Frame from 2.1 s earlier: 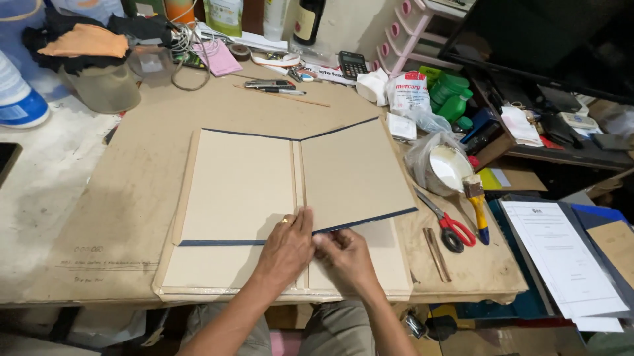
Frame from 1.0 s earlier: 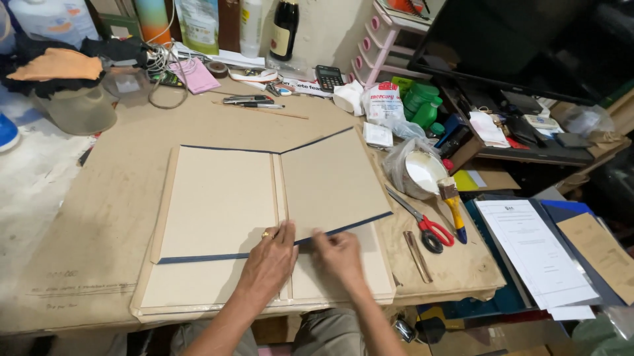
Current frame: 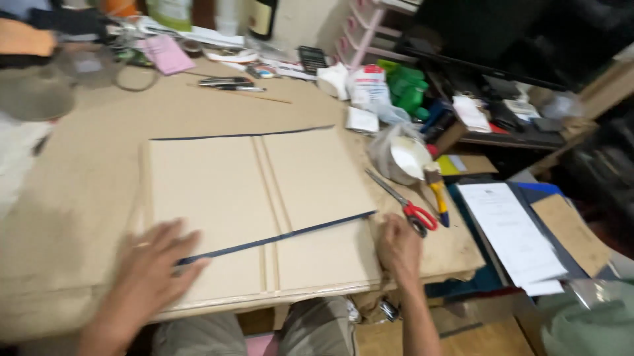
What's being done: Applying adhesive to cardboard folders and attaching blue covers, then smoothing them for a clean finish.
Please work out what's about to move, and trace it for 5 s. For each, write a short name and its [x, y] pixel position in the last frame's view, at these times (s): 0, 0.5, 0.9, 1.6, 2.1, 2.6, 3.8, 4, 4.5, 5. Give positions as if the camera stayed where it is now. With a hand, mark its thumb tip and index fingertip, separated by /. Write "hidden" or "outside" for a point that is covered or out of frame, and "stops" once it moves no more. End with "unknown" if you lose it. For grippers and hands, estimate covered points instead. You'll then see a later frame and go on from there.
cardboard folder cover with blue edges: [269, 183] [260, 184] [254, 186] [266, 180] [259, 176] [260, 176] [256, 147] [254, 145] [247, 107] [252, 107]
cardboard folder cover with blue edges: [269, 265] [269, 265] [269, 265] [269, 265] [269, 265] [269, 265] [269, 265] [269, 265] [269, 265] [273, 223]
flat brown folding stick: [381, 232] [376, 234] [157, 264] [283, 234] [295, 232] [284, 205] [303, 183] [303, 182] [300, 148] [332, 152]
left hand: [205, 262]/[202, 237] [172, 259]/[171, 226] [160, 260]/[167, 224] [254, 260]/[258, 240] [247, 260]/[257, 243] [243, 259]/[255, 242] [172, 145]/[135, 115] [166, 134]/[160, 128] [160, 78]/[158, 74] [223, 205]/[230, 157]
right hand: [387, 217]/[380, 222] [369, 238]/[368, 238] [188, 281]/[169, 248] [287, 245]/[288, 233] [299, 243]/[299, 236] [288, 214]/[285, 203] [305, 191]/[309, 183] [305, 190]/[309, 184] [301, 157]/[306, 153] [336, 156]/[334, 147]

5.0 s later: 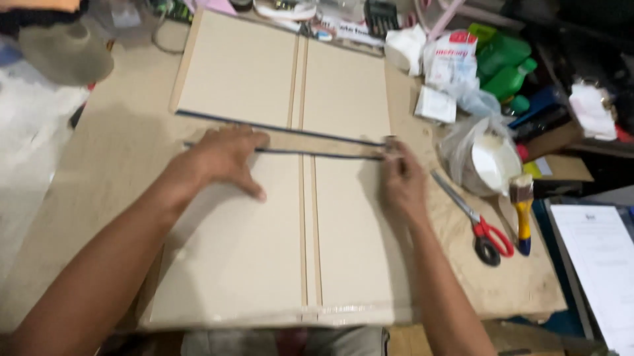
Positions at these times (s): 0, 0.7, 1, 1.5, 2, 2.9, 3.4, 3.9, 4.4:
cardboard folder cover with blue edges: [310, 227] [316, 218] [324, 250] [311, 246] [293, 199] [292, 191] [292, 191] [292, 191] [316, 199]
flat brown folding stick: [393, 153] hidden hidden hidden hidden [381, 269] [386, 250] [389, 249] [370, 272]
left hand: [257, 200]/[269, 142] [260, 166]/[255, 116] [226, 228]/[191, 261] [158, 289]/[224, 227] [335, 267]/[352, 246] [370, 253]/[359, 216] [367, 253]/[359, 217] [356, 246]/[356, 220] [356, 264]/[362, 239]
right hand: [394, 154]/[394, 140] [420, 231]/[418, 218] [432, 250]/[430, 240] [424, 248]/[447, 275] [411, 207]/[406, 207] [388, 288]/[383, 263] [394, 265]/[388, 247] [395, 269]/[385, 244] [375, 288]/[375, 265]

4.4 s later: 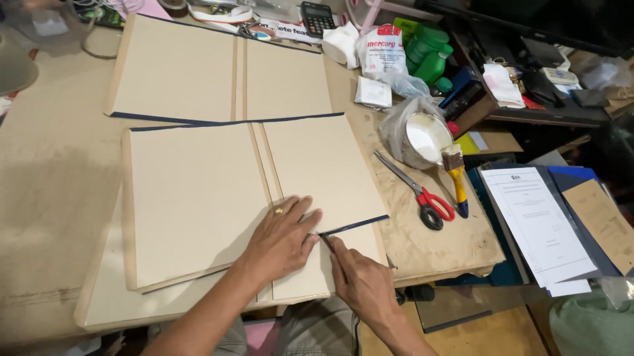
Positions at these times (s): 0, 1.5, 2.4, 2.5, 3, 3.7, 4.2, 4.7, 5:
flat brown folding stick: [329, 244] [302, 234] [281, 231] [296, 221] [246, 252] [256, 225] [247, 234] [245, 229] [163, 268]
left hand: [315, 237]/[319, 214] [278, 244]/[289, 214] [249, 244]/[254, 210] [247, 256]/[240, 213] [218, 244]/[229, 215] [177, 264]/[190, 230] [154, 273]/[176, 234] [147, 273]/[157, 223] [148, 276]/[158, 224]
right hand: [335, 258]/[333, 237] [310, 246]/[301, 230] [290, 244]/[276, 226] [295, 237]/[288, 220] [259, 269]/[249, 241] [255, 244]/[252, 228] [250, 254]/[245, 238] [248, 247]/[242, 229] [185, 295]/[176, 263]

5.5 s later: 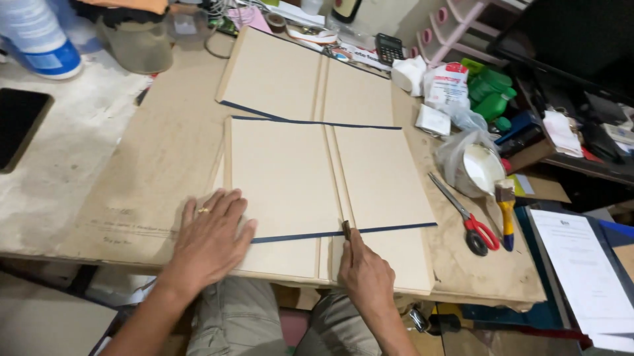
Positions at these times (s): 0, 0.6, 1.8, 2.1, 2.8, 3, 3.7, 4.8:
cardboard folder cover with blue edges: [337, 177] [336, 177] [338, 175] [337, 177] [340, 177] [338, 178] [336, 176] [351, 140]
flat brown folding stick: [347, 230] [345, 207] [445, 232] [406, 226] [369, 238] [349, 236] [369, 221] [465, 242]
left hand: [251, 225]/[249, 204] [331, 256]/[334, 233] [354, 258]/[355, 232] [354, 257]/[354, 231] [336, 256]/[341, 237] [336, 256]/[341, 237] [239, 141]/[221, 123] [247, 133]/[230, 112]
right hand: [348, 246]/[353, 231] [349, 220]/[350, 208] [444, 237]/[442, 235] [405, 235]/[406, 220] [374, 252]/[368, 237] [350, 252]/[349, 229] [371, 231]/[368, 229] [460, 245]/[450, 240]

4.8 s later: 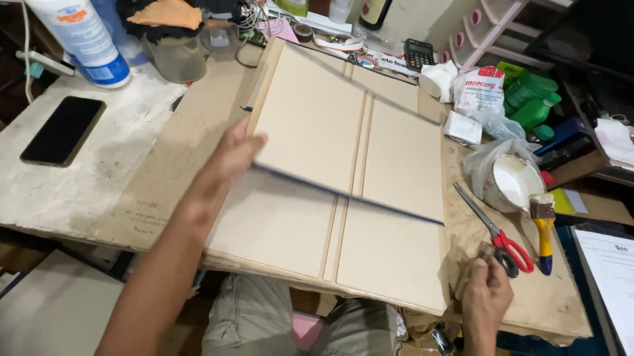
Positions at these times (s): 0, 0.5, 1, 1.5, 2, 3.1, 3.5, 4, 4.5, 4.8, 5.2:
cardboard folder cover with blue edges: [363, 144] [344, 113] stops
cardboard folder cover with blue edges: [335, 232] [335, 232] [340, 220] [344, 208] [366, 239] [325, 203] [326, 202] stops
flat brown folding stick: [484, 255] [483, 252] [475, 259] hidden hidden [481, 275] [473, 264] [416, 278] [444, 279] [414, 255] [401, 256]
left hand: [265, 136]/[252, 118] [274, 142]/[260, 115] [320, 193]/[322, 149] [318, 161]/[324, 135] [309, 207]/[291, 220] [363, 299]/[380, 244] [395, 280]/[391, 246] [401, 265]/[398, 232] [384, 266]/[380, 230] [383, 259]/[388, 238] [381, 258]/[385, 240]
right hand: [478, 258]/[468, 253] [478, 258]/[472, 251] [479, 259]/[492, 253] [440, 248]/[457, 222] [460, 285]/[458, 284] [418, 233]/[418, 243] [467, 273]/[483, 259] [419, 294]/[418, 274] [442, 292]/[438, 273] [416, 273]/[415, 255] [399, 277]/[400, 271]

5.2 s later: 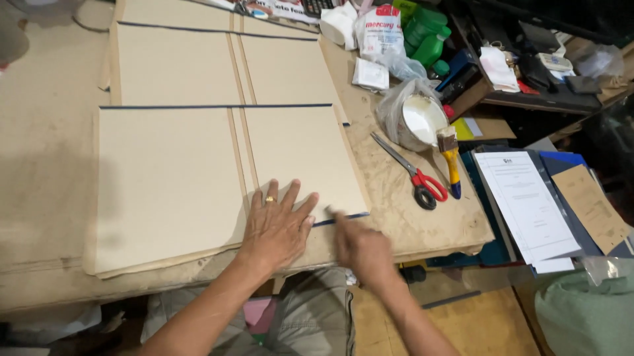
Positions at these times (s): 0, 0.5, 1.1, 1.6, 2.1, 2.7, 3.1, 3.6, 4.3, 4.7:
cardboard folder cover with blue edges: [243, 171] [244, 172] [254, 166] [258, 165] [259, 162] [260, 154] stops
flat brown folding stick: [332, 213] [331, 198] [303, 232] [288, 217] [293, 203] [255, 219] [261, 205] [253, 206] [204, 230] [141, 270]
left hand: [311, 221]/[314, 201] [287, 227]/[291, 197] [277, 229]/[276, 197] [273, 224]/[280, 194] [257, 226]/[262, 192] [235, 229]/[242, 197] [217, 241]/[215, 201] [197, 240]/[208, 206] [157, 257]/[165, 219] [152, 270]/[152, 217]
right hand: [336, 233]/[336, 227] [336, 216]/[329, 201] [320, 239]/[318, 245] [304, 225]/[294, 217] [302, 215]/[295, 206] [272, 233]/[265, 214] [277, 219]/[271, 202] [266, 227]/[261, 207] [231, 247]/[216, 217] [172, 287]/[165, 259]

